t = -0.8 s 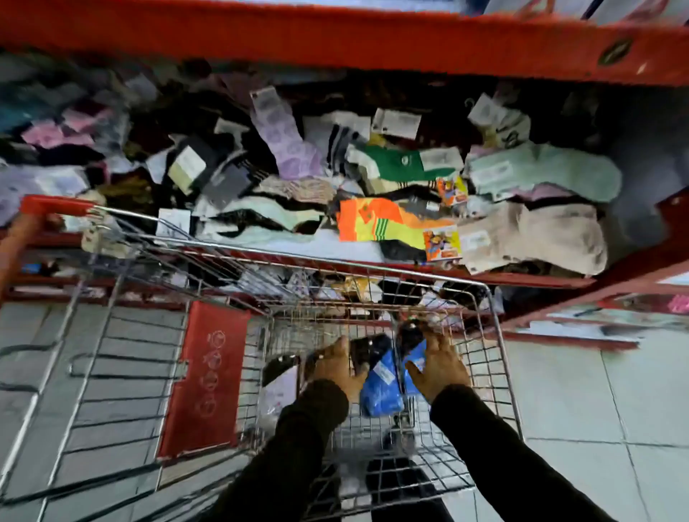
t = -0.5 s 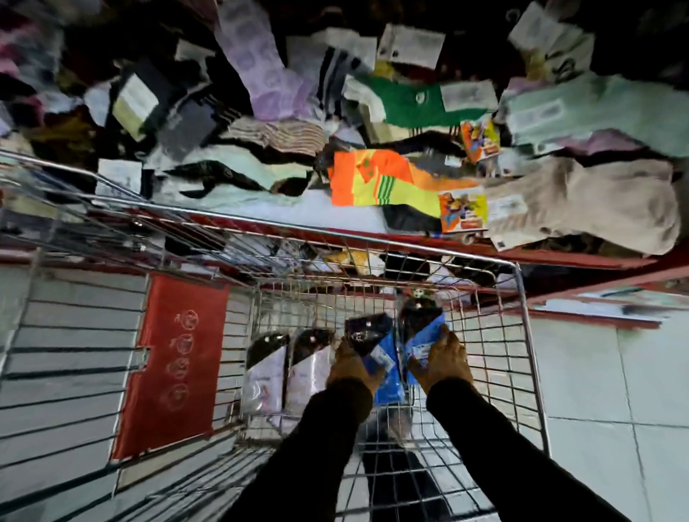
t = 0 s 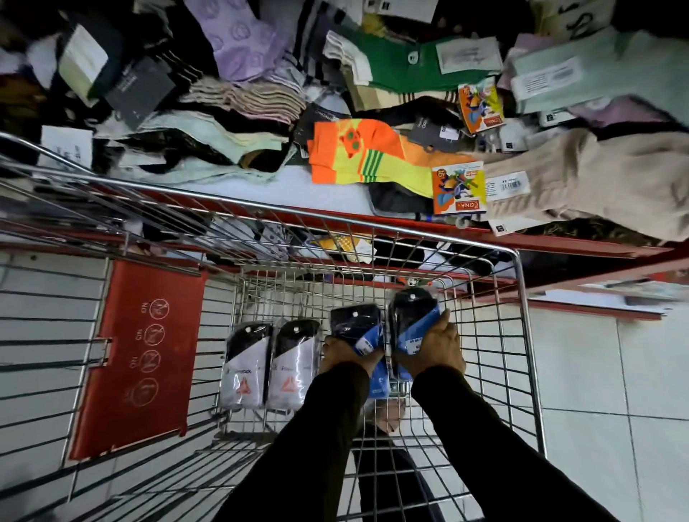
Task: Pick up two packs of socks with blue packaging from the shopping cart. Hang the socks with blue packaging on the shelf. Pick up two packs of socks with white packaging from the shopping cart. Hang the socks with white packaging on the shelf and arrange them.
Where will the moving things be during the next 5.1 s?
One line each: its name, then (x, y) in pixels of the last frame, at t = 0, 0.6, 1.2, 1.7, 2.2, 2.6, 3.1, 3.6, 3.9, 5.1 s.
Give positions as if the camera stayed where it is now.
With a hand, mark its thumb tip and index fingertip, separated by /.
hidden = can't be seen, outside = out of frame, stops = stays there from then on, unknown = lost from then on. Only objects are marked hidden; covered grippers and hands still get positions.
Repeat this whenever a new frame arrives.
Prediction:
blue sock pack: (360, 347) (298, 307) hidden hidden hidden hidden hidden hidden hidden hidden
blue sock pack: (415, 332) (429, 314) hidden hidden hidden hidden hidden hidden hidden hidden
white and black sock pack: (293, 364) (293, 364) (293, 364) (293, 364) (293, 364) (293, 364) (293, 364) (293, 353) (297, 349) hidden
left hand: (386, 349)/(347, 347) (333, 330)/(257, 281) unknown
right hand: (393, 348)/(450, 312) (378, 356)/(504, 304) unknown

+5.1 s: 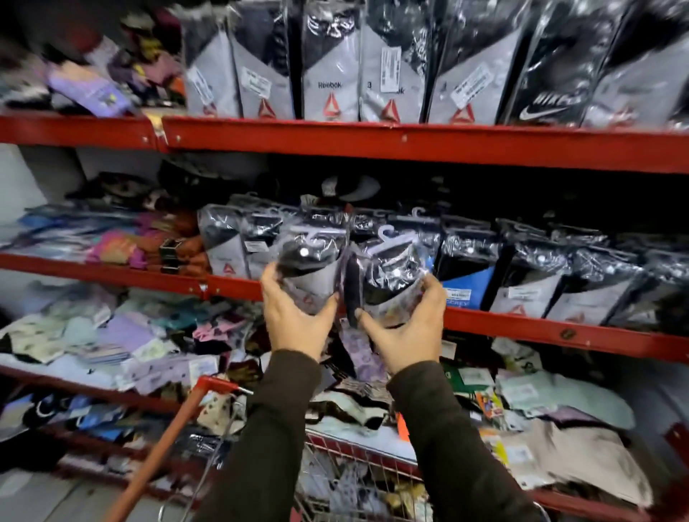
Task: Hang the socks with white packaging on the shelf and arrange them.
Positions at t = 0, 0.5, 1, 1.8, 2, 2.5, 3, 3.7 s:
blue sock pack: (418, 250) (418, 250) (418, 250) (418, 250) (418, 250) (418, 250) (416, 266) (405, 263)
white and black sock pack: (310, 269) (301, 240) (310, 249) (318, 249) (320, 248) (310, 251) stops
white and black sock pack: (385, 280) (357, 249) (356, 250) (352, 250) (352, 248) (360, 246) stops
left hand: (335, 298)/(282, 267) (326, 262)/(278, 239) (328, 271)/(284, 244) (315, 278)/(321, 216) (325, 278)/(322, 212) (420, 280)/(425, 200) (410, 286)/(427, 222) (361, 277)/(366, 211)
right hand: (362, 312)/(416, 276) (335, 276)/(387, 255) (346, 280)/(383, 266) (359, 264)/(353, 218) (354, 271)/(353, 212) (433, 290)/(459, 214) (448, 292)/(459, 225) (400, 272)/(418, 225)

